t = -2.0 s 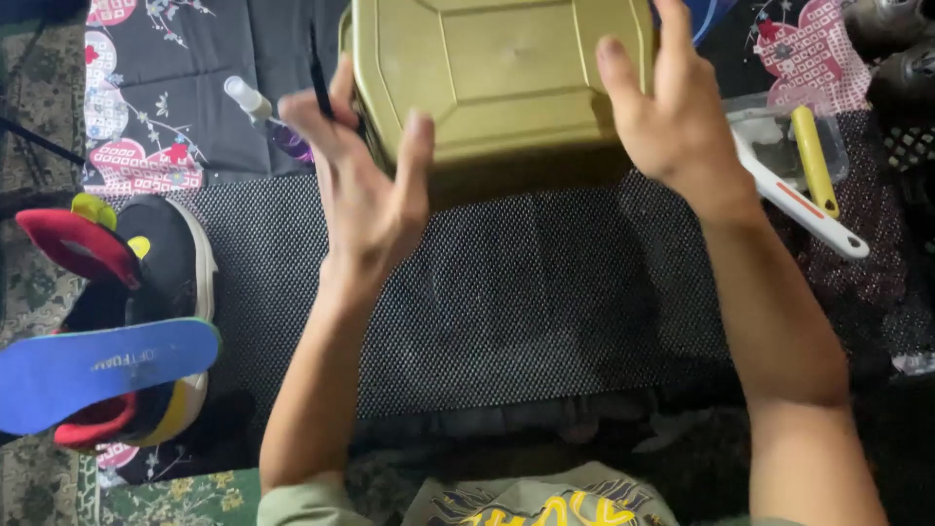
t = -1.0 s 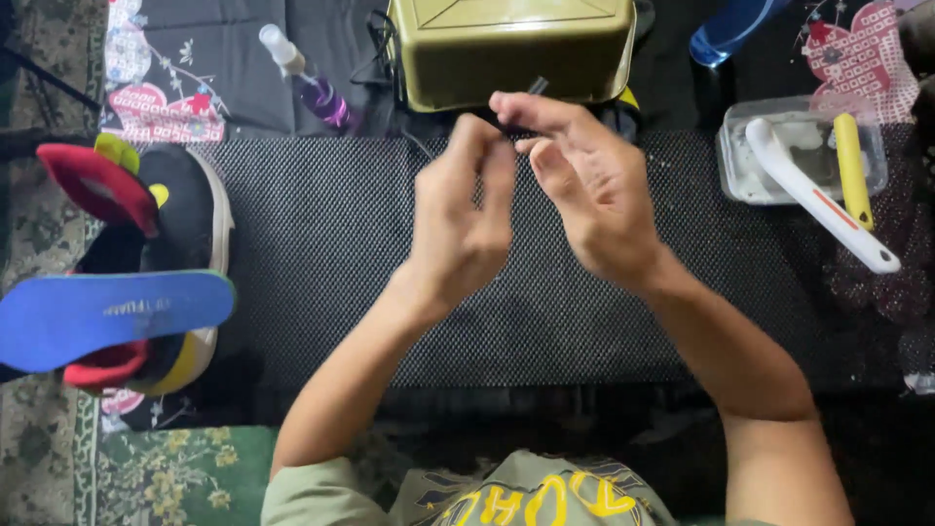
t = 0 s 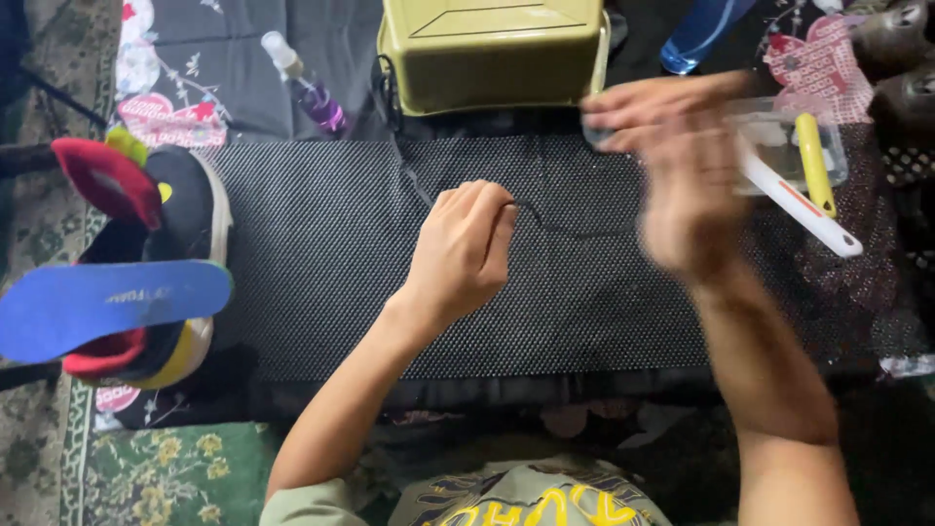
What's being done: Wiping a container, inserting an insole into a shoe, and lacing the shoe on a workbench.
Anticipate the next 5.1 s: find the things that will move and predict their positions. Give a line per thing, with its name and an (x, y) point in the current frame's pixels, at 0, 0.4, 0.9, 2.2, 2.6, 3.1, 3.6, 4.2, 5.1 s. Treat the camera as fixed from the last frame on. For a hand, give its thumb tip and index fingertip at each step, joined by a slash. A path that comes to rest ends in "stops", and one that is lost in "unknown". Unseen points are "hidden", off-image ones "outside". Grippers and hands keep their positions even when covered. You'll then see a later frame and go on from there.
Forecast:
black shoelace: (511, 205) (487, 134) (431, 161) (402, 166) stops
black sneaker with red lining: (158, 251) (158, 251) (158, 251) (124, 271) (113, 268) (324, 264) (500, 237) (544, 218) (553, 215)
blue insole: (111, 304) (111, 304) (111, 304) (111, 303) (104, 300) (330, 319) (498, 288) (550, 281) (652, 308)
left hand: (507, 209)/(505, 221) (485, 141)/(474, 150) (436, 156)/(424, 123) (106, 343)/(41, 317) (84, 354)/(25, 310) (314, 378)/(219, 317) (495, 340)/(425, 279) (564, 331)/(494, 253) (538, 282)/(565, 200)
right hand: (681, 119)/(642, 124) (512, 89)/(517, 107) (491, 78)/(496, 53) (191, 350)/(79, 270) (190, 344)/(76, 268) (401, 350)/(305, 277) (556, 315)/(491, 261) (629, 274)/(561, 243) (633, 323)/(658, 288)

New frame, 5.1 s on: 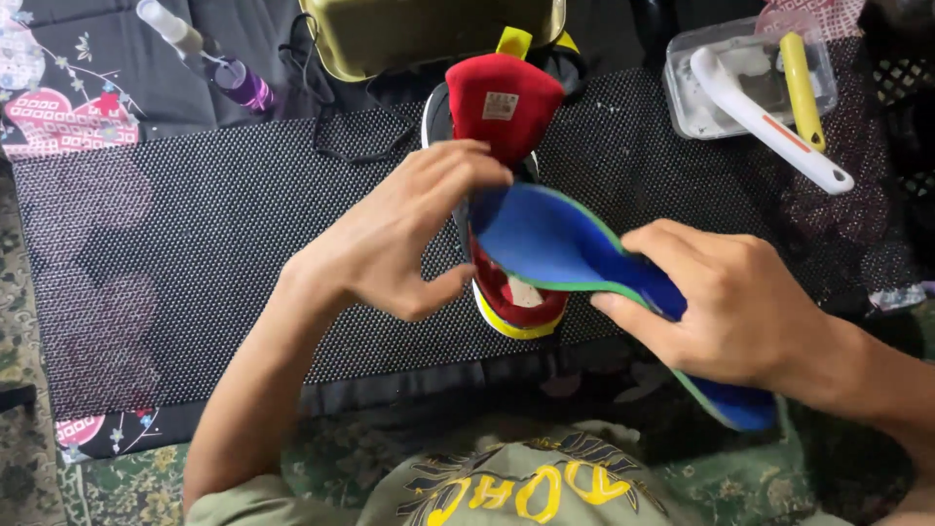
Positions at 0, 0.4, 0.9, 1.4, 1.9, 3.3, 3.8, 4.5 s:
black sneaker with red lining: (500, 190) (499, 203) (507, 215) (493, 208) (488, 216) (505, 214) stops
blue insole: (621, 278) (656, 303) (656, 310) (511, 236) hidden (556, 237) stops
left hand: (488, 270)/(508, 173) (461, 239)/(472, 244) (519, 270)/(528, 267) (520, 277)/(521, 281) (518, 280)/(522, 284) (523, 273)/(524, 271) (525, 276)/(528, 271) (561, 282)/(557, 292)
right hand: (600, 299)/(624, 258) (631, 301)/(645, 287) (627, 285)/(656, 272) (541, 240)/(536, 236) (526, 226)/(514, 220) (616, 281)/(609, 263) (628, 290)/(620, 285) (631, 290)/(635, 303)

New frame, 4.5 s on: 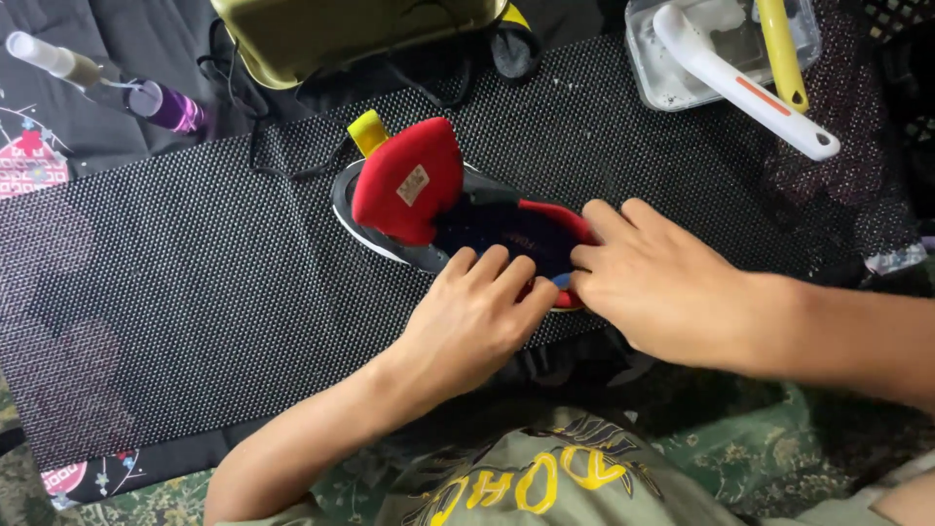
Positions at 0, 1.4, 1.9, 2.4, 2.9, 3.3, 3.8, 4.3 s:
blue insole: (519, 245) (520, 236) (484, 243) (494, 247) (498, 244) (501, 242) stops
left hand: (528, 291)/(524, 303) (509, 277)/(511, 272) (475, 293)/(479, 294) (476, 288)/(478, 292) (479, 287)/(478, 291) (478, 279)/(483, 289) (485, 281)/(489, 290) (477, 287)/(482, 294)
right hand: (608, 288)/(614, 301) (565, 328)/(576, 278) (526, 349)/(501, 261) (562, 303)/(562, 294) (563, 295)/(564, 270) (556, 289)/(573, 279) (587, 333)/(584, 285) (581, 330)/(592, 293)

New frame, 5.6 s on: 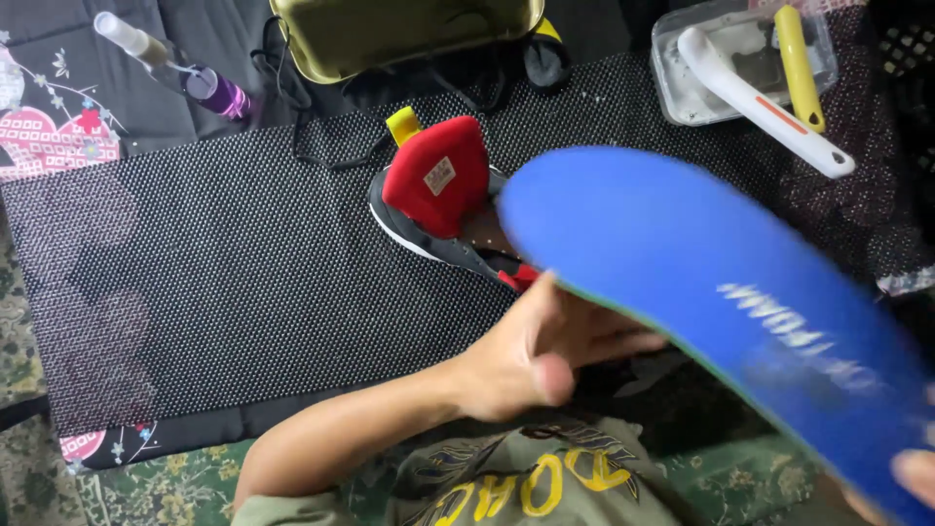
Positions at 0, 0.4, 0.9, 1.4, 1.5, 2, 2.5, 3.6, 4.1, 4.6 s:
blue insole: (730, 292) (545, 272) (534, 267) (544, 266) (540, 264) (660, 282) (615, 293) hidden (503, 244) hidden
left hand: (548, 385)/(627, 256) (554, 254)/(561, 198) (589, 272)/(595, 251) (595, 281)/(602, 238) (600, 279)/(602, 224) (480, 260)/(507, 229) (453, 186)/(432, 196) (448, 200)/(451, 175) (452, 209)/(459, 181) (453, 213)/(457, 182)
right hand: (868, 488)/(867, 453) (665, 406)/(665, 315) (568, 350)/(594, 242) (589, 328)/(580, 233) (583, 315)/(590, 225) (667, 299)/(661, 263) (582, 278)/(605, 270) (538, 252)/(499, 213) (517, 293)/(535, 229) (530, 256)/(515, 232)

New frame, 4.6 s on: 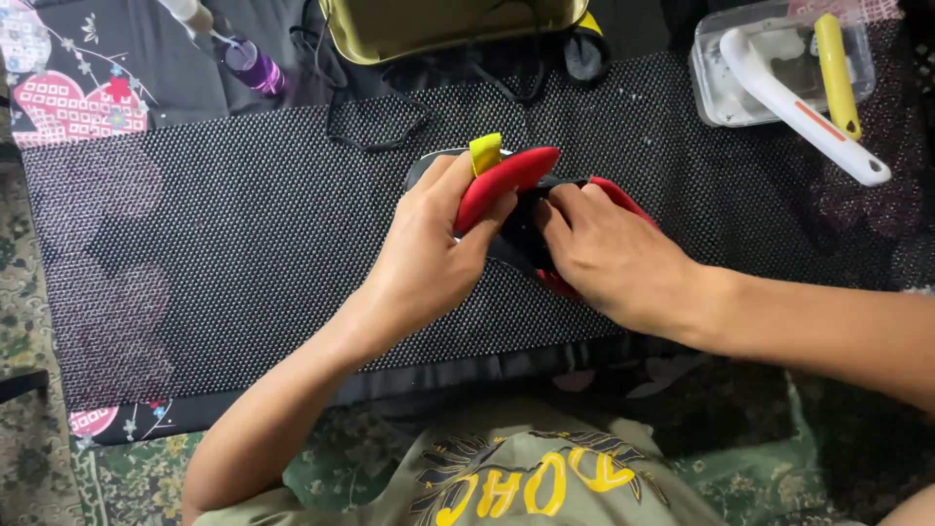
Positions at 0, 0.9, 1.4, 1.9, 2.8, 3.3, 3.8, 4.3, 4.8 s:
black sneaker with red lining: (523, 222) (521, 221) (523, 219) (526, 222) (552, 208) (553, 212) (550, 211) (555, 207) (558, 198)
blue insole: hidden hidden (568, 226) (577, 226) (594, 226) (583, 228) (576, 232) (580, 226) (600, 222)
left hand: (503, 197)/(507, 166) (502, 205)/(502, 181) (514, 202)/(522, 168) (502, 200)/(503, 183) (497, 189)/(486, 202) (533, 201)/(511, 161) (520, 200)/(491, 193) (644, 337)/(645, 288) (637, 340)/(648, 236)
right hand: (564, 248)/(550, 222) (572, 226)/(563, 219) (539, 246)/(521, 195) (561, 255)/(562, 241) (652, 278)/(655, 252) (631, 283)/(649, 270) (646, 290)/(655, 271) (654, 275)/(658, 263) (684, 269)/(676, 259)

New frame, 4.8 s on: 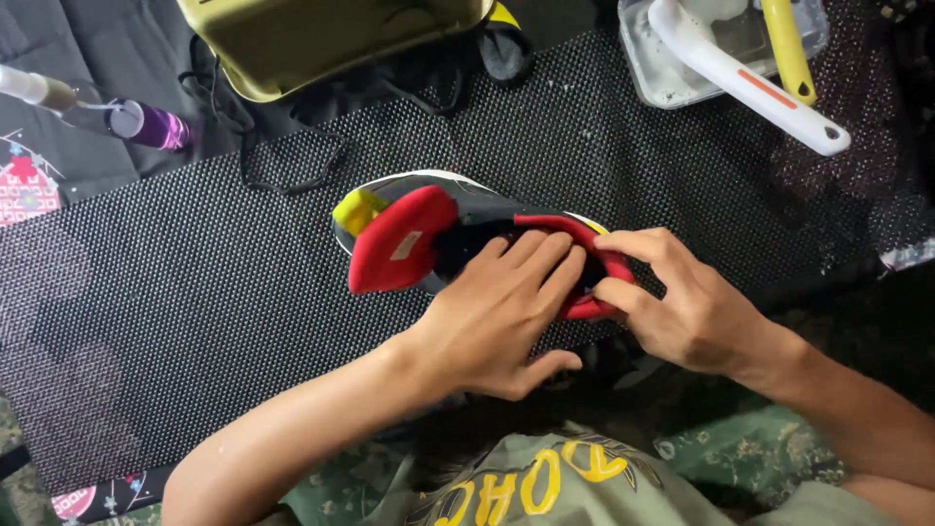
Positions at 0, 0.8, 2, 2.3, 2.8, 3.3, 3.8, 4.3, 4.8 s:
black sneaker with red lining: (467, 238) (467, 241) (470, 237) (466, 238) (465, 241) (464, 236) (467, 246) (468, 247) (456, 259)
blue insole: (526, 248) (513, 242) hidden hidden hidden hidden (530, 269) (514, 258) (512, 277)
left hand: (580, 369)/(576, 258) (567, 361)/(579, 291) (568, 357)/(572, 299) (576, 356)/(568, 300) (589, 365)/(569, 304) (580, 363)/(572, 304) (517, 324)/(504, 293) (481, 302)/(488, 293) (435, 290)/(367, 222)
right hand: (617, 291)/(606, 282) (610, 294)/(607, 280) (586, 311)/(597, 285) (585, 307)/(600, 282) (592, 301)/(601, 284) (597, 294)/(604, 287) (546, 332)/(567, 294) (584, 317)/(562, 305) (515, 239)/(514, 195)

